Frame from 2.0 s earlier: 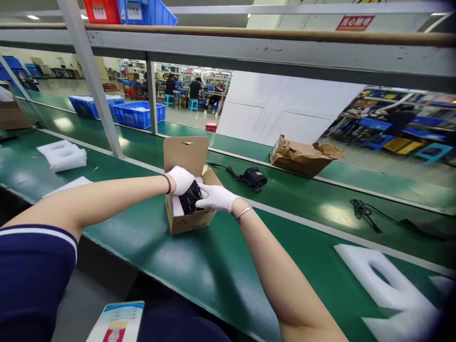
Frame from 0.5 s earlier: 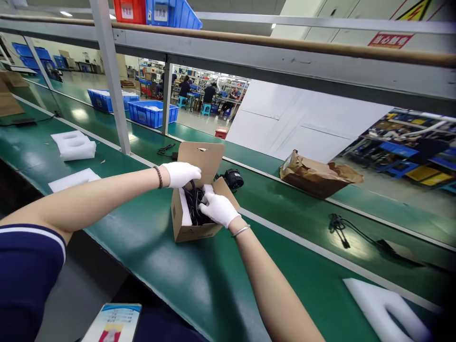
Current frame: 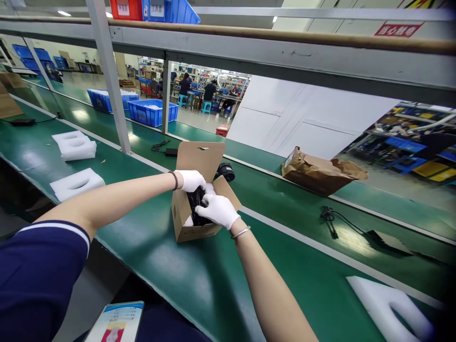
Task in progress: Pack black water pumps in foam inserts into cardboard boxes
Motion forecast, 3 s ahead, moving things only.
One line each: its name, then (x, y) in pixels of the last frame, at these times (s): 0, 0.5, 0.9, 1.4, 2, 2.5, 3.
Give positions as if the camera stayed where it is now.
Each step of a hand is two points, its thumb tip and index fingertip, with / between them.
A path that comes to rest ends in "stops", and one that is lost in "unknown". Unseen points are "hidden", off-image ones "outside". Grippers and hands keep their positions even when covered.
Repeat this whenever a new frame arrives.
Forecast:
brown cardboard box: (199, 208) (199, 208) (206, 203) (202, 199) (195, 202) (208, 212) (198, 205)
left hand: (193, 185)/(199, 191) (198, 192)/(202, 194) (195, 221)/(196, 188) (193, 227)/(203, 220) (186, 206)/(179, 191) (180, 227)/(184, 218) (192, 223)/(183, 212)
right hand: (197, 207)/(204, 209) (202, 213)/(200, 203) (205, 214)/(202, 211) (211, 185)/(213, 175) (210, 216)/(208, 201) (191, 225)/(197, 222) (194, 228)/(192, 221)

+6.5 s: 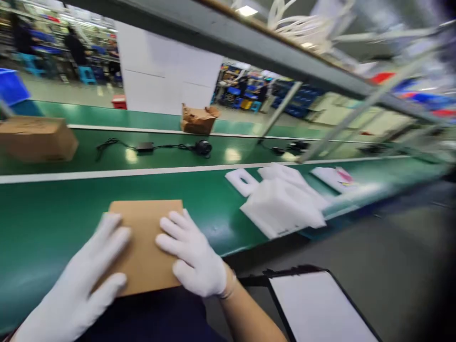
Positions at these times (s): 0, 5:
brown cardboard box: (146, 245) (97, 179)
left hand: (122, 282)/(125, 235) (101, 204)/(100, 185)

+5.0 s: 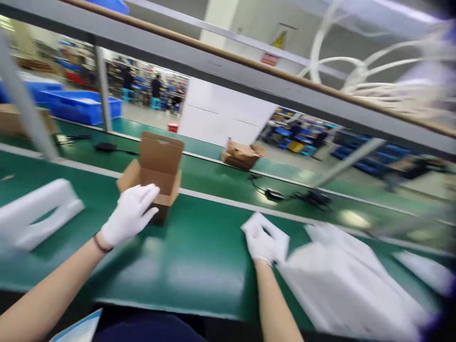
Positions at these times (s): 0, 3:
brown cardboard box: (153, 185) (147, 178)
black water pump: (317, 199) (253, 189)
black power adapter with cable: (273, 195) (207, 241)
left hand: (157, 208)/(163, 194) (209, 231)/(207, 223)

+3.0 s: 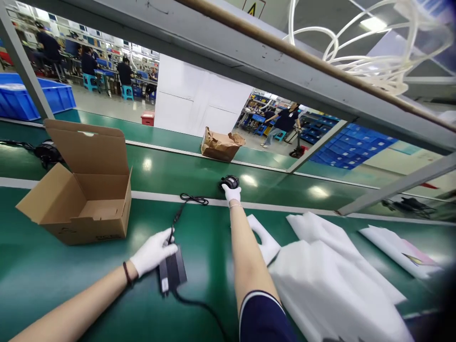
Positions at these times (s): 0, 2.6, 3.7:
black water pump: (229, 183) outside (31, 329)
white foam insert: (262, 238) (202, 195) (84, 309)
black power adapter with cable: (172, 270) (186, 228) (186, 228)
coiled black pump cord: hidden (106, 300) outside
left hand: (179, 248)/(178, 234) outside/(24, 309) (57, 341)/(76, 296)
right hand: (223, 185)/(236, 188) (184, 213)/(188, 199) outside/(42, 328)

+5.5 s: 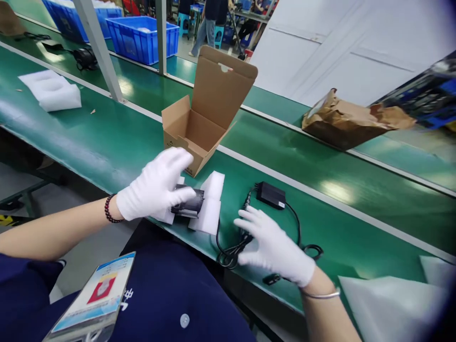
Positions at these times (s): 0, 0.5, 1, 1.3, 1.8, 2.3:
white foam insert: (168, 204) (168, 202) (172, 195) stops
black power adapter with cable: (271, 196) (273, 233) (249, 221) stops
coiled black pump cord: (229, 249) (281, 198) (200, 188) (201, 200) (201, 196) (194, 192)
left hand: (197, 194)/(191, 166) (219, 207)/(222, 186) (213, 192)/(219, 184) (217, 185)/(223, 179) (209, 189)/(210, 187) (171, 168)/(174, 171)
right hand: (233, 246)/(234, 226) (276, 192)/(261, 194) (174, 205)/(195, 202) (220, 178)/(218, 178) (224, 190)/(222, 183) (224, 210)/(224, 193)

